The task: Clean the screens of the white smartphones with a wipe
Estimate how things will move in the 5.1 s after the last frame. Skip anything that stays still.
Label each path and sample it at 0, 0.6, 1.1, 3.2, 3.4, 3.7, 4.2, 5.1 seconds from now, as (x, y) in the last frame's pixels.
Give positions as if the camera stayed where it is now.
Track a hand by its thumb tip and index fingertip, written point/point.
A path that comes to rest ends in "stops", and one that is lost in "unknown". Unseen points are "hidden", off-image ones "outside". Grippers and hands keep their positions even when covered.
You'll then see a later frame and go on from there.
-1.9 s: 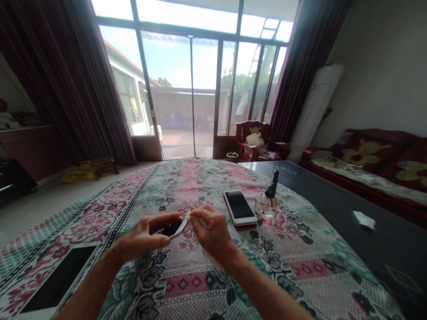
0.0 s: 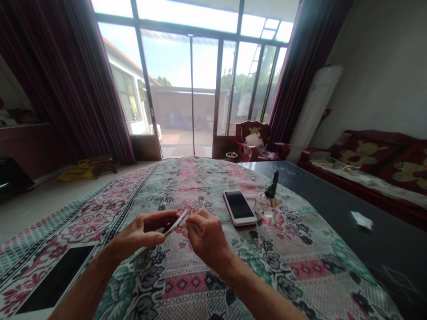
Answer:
white smartphone: (167, 226) (166, 226) (168, 228) (174, 239) (173, 236) (172, 232) (170, 240) (176, 241)
white wipe: (186, 222) (184, 215) (185, 216) (197, 212) (196, 214) (196, 216) (195, 218) (194, 222)
left hand: (164, 236)/(178, 214) (165, 235)/(177, 214) (167, 238)/(178, 215) (177, 254)/(189, 228) unknown
right hand: (191, 225)/(184, 225) (189, 220)/(182, 219) (189, 221)/(182, 219) (203, 215)/(197, 214) (201, 217)/(195, 216) (201, 218)/(195, 217) (199, 219)/(194, 219) (199, 222)/(194, 223)

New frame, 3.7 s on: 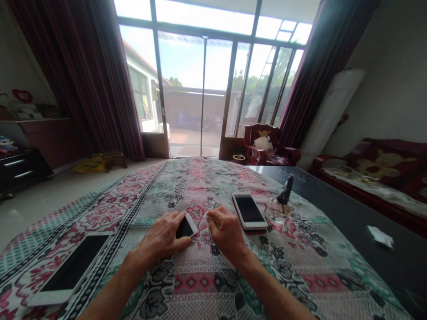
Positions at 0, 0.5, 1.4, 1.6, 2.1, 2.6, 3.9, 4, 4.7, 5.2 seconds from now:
white smartphone: (181, 229) (179, 237) (185, 238) (182, 236) (185, 235) (185, 235) (183, 239) (185, 240) (182, 238) (186, 240)
white wipe: (206, 216) (206, 217) (204, 222) (203, 223) (197, 234) (190, 234) (182, 231) (179, 227) (183, 258) (172, 217)
left hand: (187, 240)/(191, 214) (179, 221)/(171, 207) (169, 246)/(193, 223) (167, 238)/(184, 215) (173, 234)/(177, 209) (173, 237)/(177, 208) (168, 240)/(178, 205) (168, 240)/(178, 204) (167, 240)/(179, 206) (168, 238)/(173, 202)
right hand: (211, 218)/(206, 217) (210, 220)/(204, 219) (209, 222)/(204, 222) (208, 223)/(203, 223) (198, 232)/(198, 240) (191, 232)/(195, 240) (186, 233)/(179, 237) (182, 227)/(177, 230) (188, 260)/(181, 268) (176, 217)/(172, 218)

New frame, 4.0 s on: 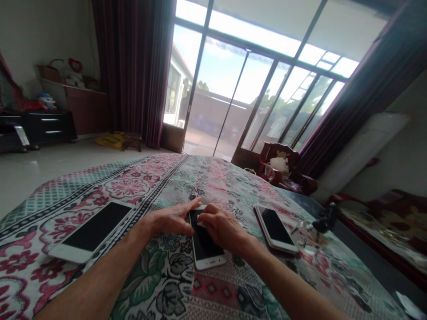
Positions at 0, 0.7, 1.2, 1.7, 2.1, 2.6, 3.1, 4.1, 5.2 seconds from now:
white wipe: (200, 221) (203, 257) (193, 209) (195, 221) (198, 257) (203, 243) (203, 230) (205, 259) (230, 310)
left hand: (189, 232)/(202, 198) (190, 232)/(203, 200) (190, 230)/(197, 194) (189, 228)/(199, 196) (191, 228)/(200, 197) (192, 228)/(200, 197) (193, 228)/(201, 198) (194, 228)/(201, 198) (198, 228)/(204, 199)
right hand: (205, 222)/(198, 225) (213, 261)/(203, 267) (199, 210)/(193, 210) (201, 224)/(193, 226) (210, 262)/(200, 268) (214, 244)/(203, 245) (214, 234)/(203, 234) (223, 267)/(207, 268) (220, 282)/(217, 235)

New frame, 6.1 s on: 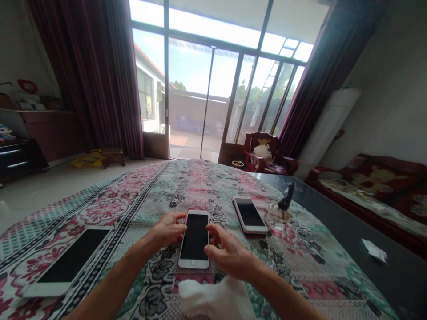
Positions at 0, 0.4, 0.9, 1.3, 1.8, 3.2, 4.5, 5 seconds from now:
white smartphone: (195, 237) (198, 229) (222, 216) (249, 218) (251, 215) (249, 212) stops
white smartphone: (73, 257) (73, 257) (73, 257) (73, 257) hidden (51, 272) (189, 245) (196, 244)
white wipe: (215, 299) (215, 299) (215, 299) (215, 299) (215, 299) (215, 299) (215, 299) (194, 295)
left hand: (190, 231)/(195, 219) (197, 228)/(199, 218) (218, 216)/(218, 206) (241, 217)/(241, 209) (244, 215)/(242, 207) (85, 268)/(90, 232) (189, 261)/(188, 229) (197, 260)/(190, 229)
right hand: (208, 248)/(203, 229) (206, 255)/(206, 223) (231, 244)/(228, 213) (259, 240)/(253, 216) (264, 233)/(259, 217) (144, 260)/(130, 246) (205, 225)/(203, 215) (208, 305)/(197, 286)

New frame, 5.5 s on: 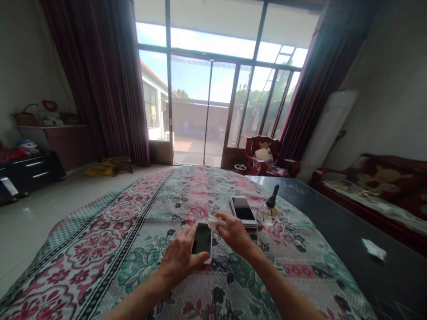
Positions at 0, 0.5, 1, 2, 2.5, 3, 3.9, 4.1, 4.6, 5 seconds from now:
white wipe: (215, 221) (207, 226) (204, 226) (202, 238) (199, 228) (198, 225) (194, 252) (195, 229) (196, 257) (209, 226)
left hand: (204, 255)/(199, 226) (197, 268)/(200, 221) (194, 267)/(199, 220) (195, 266)/(199, 218) (194, 265)/(198, 218) (195, 267)/(198, 216) (189, 262)/(195, 217) stops
right hand: (219, 226)/(214, 217) (209, 227)/(206, 224) (206, 225)/(206, 228) (204, 237)/(203, 241) (200, 229)/(200, 232) (201, 226)/(197, 227) (198, 246)/(198, 252) (198, 230)/(196, 233) (197, 251)/(197, 258) (210, 225)/(206, 226)

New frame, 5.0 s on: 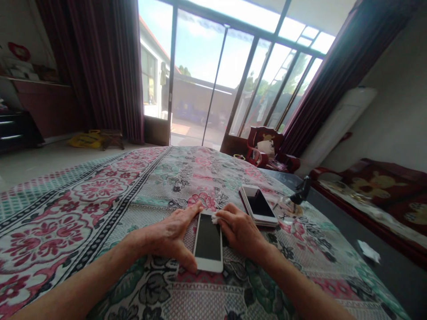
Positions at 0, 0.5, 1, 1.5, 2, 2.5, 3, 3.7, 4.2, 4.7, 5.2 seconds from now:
white smartphone: (209, 240) (208, 238) (208, 240) (208, 239) (207, 240) (210, 238) (210, 241) (211, 241) (204, 229) (202, 223) (201, 220)
white wipe: (216, 219) (215, 264) (207, 238) (207, 236) (203, 231) (197, 262) (201, 214) (206, 212) (220, 211) (216, 215) (216, 213)
left hand: (192, 271)/(203, 206) (190, 268)/(201, 206) (191, 271)/(201, 207) (188, 273)/(201, 206) (188, 273)/(201, 207) (188, 270)/(202, 208) (188, 271)/(200, 205) (190, 271)/(202, 206) (177, 230)/(193, 191) (191, 236)/(204, 200) (188, 233)/(199, 194)
right hand: (221, 220)/(215, 220) (226, 263)/(218, 272) (214, 242)/(210, 248) (214, 240)/(209, 244) (208, 237)/(204, 239) (206, 267)/(204, 272) (208, 217)/(203, 216) (214, 214)/(209, 216) (224, 213)/(222, 219) (223, 217)/(219, 222) (223, 215)/(217, 221)

